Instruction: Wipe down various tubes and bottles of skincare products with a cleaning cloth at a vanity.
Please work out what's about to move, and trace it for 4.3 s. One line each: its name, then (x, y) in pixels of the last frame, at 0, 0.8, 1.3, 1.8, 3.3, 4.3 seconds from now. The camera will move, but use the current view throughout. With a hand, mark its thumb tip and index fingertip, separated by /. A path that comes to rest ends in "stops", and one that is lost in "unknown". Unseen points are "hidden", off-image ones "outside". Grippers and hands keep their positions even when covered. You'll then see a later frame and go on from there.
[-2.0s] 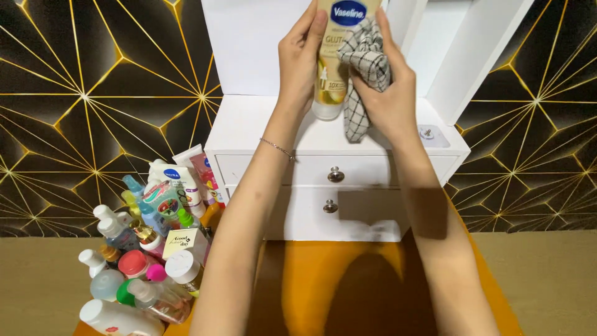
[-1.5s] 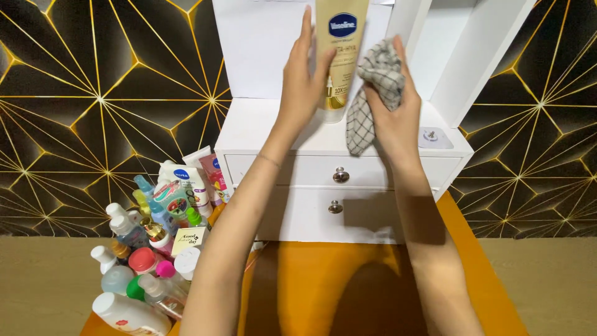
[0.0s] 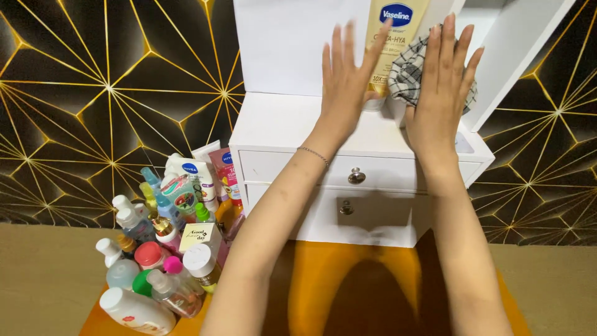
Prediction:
checkered cleaning cloth: (420, 73) (362, 78) (238, 122) (241, 119) (365, 146) (330, 183)
pink Nivea lotion tube: (228, 174) (228, 174) (228, 174) (228, 174) (318, 128) (331, 146)
left hand: (375, 95)/(388, 20) (271, 59)/(268, 19) (194, 144)/(196, 144) (213, 153)/(217, 152) (286, 115)/(314, 106) (300, 146)/(336, 152)
right hand: (422, 87)/(437, 35) (354, 101)/(332, 63) (245, 141)/(211, 92) (249, 142)/(217, 102) (338, 157)/(357, 126) (317, 193)/(324, 166)

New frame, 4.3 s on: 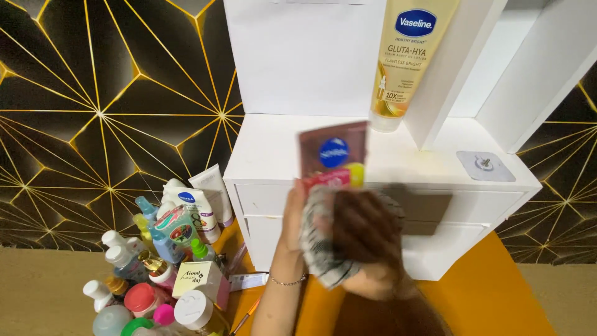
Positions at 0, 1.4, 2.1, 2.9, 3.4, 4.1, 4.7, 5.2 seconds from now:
checkered cleaning cloth: (331, 233) (398, 209) (353, 193) (325, 222) (292, 252) (290, 252) (354, 208) (282, 223)
pink Nivea lotion tube: (333, 182) (363, 226) (331, 196) (298, 190) (264, 176) (276, 179) (331, 212) (271, 175)
left hand: (299, 180)/(340, 187) (361, 195)/(381, 194) (300, 184)/(336, 187) (253, 174)/(288, 160) (215, 167)/(256, 146) (231, 170)/(259, 158) (323, 199)/(344, 159) (226, 175)/(240, 123)
right hand: (317, 242)/(323, 216) (391, 208)/(409, 188) (336, 210)/(350, 176) (313, 231)/(319, 198) (302, 275)/(264, 251) (284, 269)/(291, 218) (348, 215)/(367, 188) (283, 233)/(265, 211)

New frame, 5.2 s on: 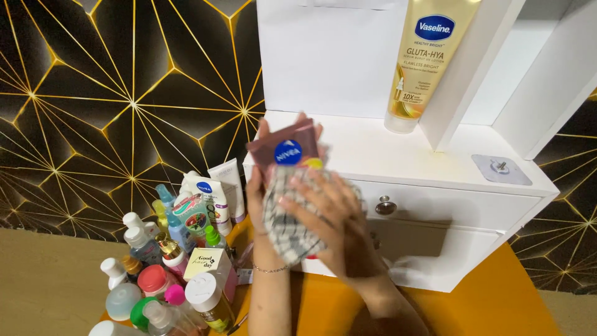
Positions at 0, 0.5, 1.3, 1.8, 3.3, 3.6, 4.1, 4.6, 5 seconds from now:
checkered cleaning cloth: (298, 215) (285, 212) (286, 212) (305, 158) (307, 222) (367, 191) (294, 233) (331, 209) (298, 236)
pink Nivea lotion tube: (291, 168) (271, 165) (275, 166) (298, 203) (298, 173) (344, 201) (270, 181) (308, 186) (262, 183)
left hand: (251, 163)/(265, 117) (219, 158)/(230, 119) (230, 149)/(243, 118) (262, 153)/(286, 126) (254, 156)/(272, 119) (328, 169)/(359, 149) (213, 158)/(220, 120) (272, 159)/(292, 122) (202, 174)/(205, 127)
right hand: (298, 226)/(284, 201) (272, 220)/(250, 199) (266, 237)/(245, 200) (286, 175)/(295, 136) (302, 240)/(289, 209) (350, 202)/(374, 171) (291, 250)/(267, 225) (317, 218)/(326, 186) (294, 259)/(289, 211)

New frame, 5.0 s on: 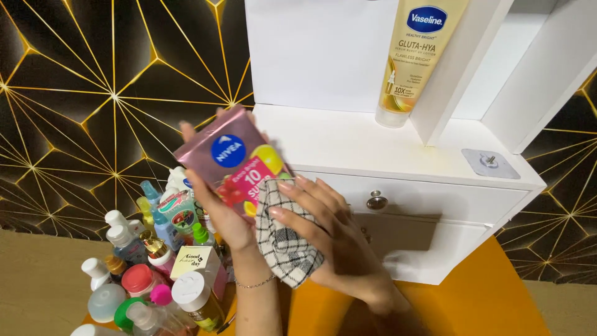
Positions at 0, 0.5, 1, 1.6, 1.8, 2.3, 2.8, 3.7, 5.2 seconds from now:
checkered cleaning cloth: (287, 233) (299, 224) (346, 193) (311, 207) (287, 226) (324, 198) (294, 227) (291, 224) (320, 197)
pink Nivea lotion tube: (250, 179) (242, 177) (274, 179) (257, 172) (257, 168) (310, 175) (279, 171) (287, 172) (314, 164)
left hand: (185, 171)/(188, 122) (174, 176)/(172, 132) (247, 157)/(229, 108) (217, 157)/(201, 118) (224, 161)/(207, 121) (273, 168)/(307, 165) (234, 152)/(277, 119) (248, 165)/(279, 132) (283, 152)/(329, 117)
right hand: (284, 257)/(278, 208) (288, 256)/(292, 197) (327, 262)/(338, 170) (302, 233)/(313, 172) (284, 263)/(280, 206) (321, 216)/(314, 188) (314, 249)/(267, 223) (298, 260)/(272, 208) (314, 216)/(303, 186)

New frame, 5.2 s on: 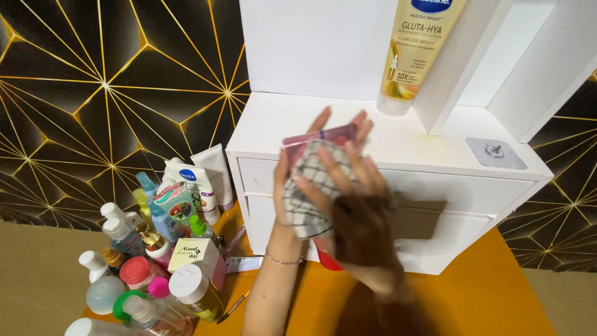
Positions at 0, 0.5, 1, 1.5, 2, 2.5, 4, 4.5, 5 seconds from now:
checkered cleaning cloth: (319, 189) (319, 185) (286, 220) (310, 189) (274, 236) (299, 204) (289, 243) (296, 231) (301, 213)
pink Nivea lotion tube: (312, 154) (301, 172) (272, 167) (288, 170) (248, 178) (277, 168) (261, 164) (278, 163) (292, 160)
left hand: (280, 142)/(329, 105) (269, 156)/(318, 118) (212, 149)/(237, 102) (244, 154)/(273, 107) (179, 160)/(189, 111) (236, 155)/(265, 108) (227, 158)/(236, 101) (244, 162)/(269, 102) (255, 159)/(285, 129)
right hand: (313, 208)/(301, 177) (322, 199)/(308, 173) (304, 239)/(259, 209) (307, 203)/(297, 174) (304, 259)/(247, 238) (290, 224)/(284, 191) (279, 270)/(267, 229) (288, 249)/(282, 213) (307, 220)/(286, 202)

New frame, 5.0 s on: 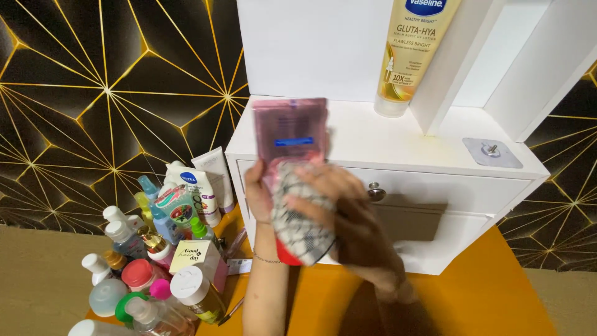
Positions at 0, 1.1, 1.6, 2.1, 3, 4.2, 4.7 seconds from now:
checkered cleaning cloth: (302, 213) (325, 186) (290, 203) (336, 173) (351, 160) (290, 214) (383, 159)
pink Nivea lotion tube: (293, 161) (308, 182) (277, 163) (312, 183) (310, 187) (276, 170) (333, 196)
left hand: (256, 160)/(286, 130) (287, 165)/(314, 157) (242, 161)/(273, 121) (288, 169)/(317, 161) (282, 164)/(310, 149) (233, 160)/(267, 135) (315, 174)/(352, 158)
right hand: (308, 220)/(288, 202) (319, 206)/(317, 171) (290, 236)/(270, 216) (328, 198)/(331, 174) (339, 191)/(353, 158) (296, 246)/(272, 214) (364, 183)/(389, 149)

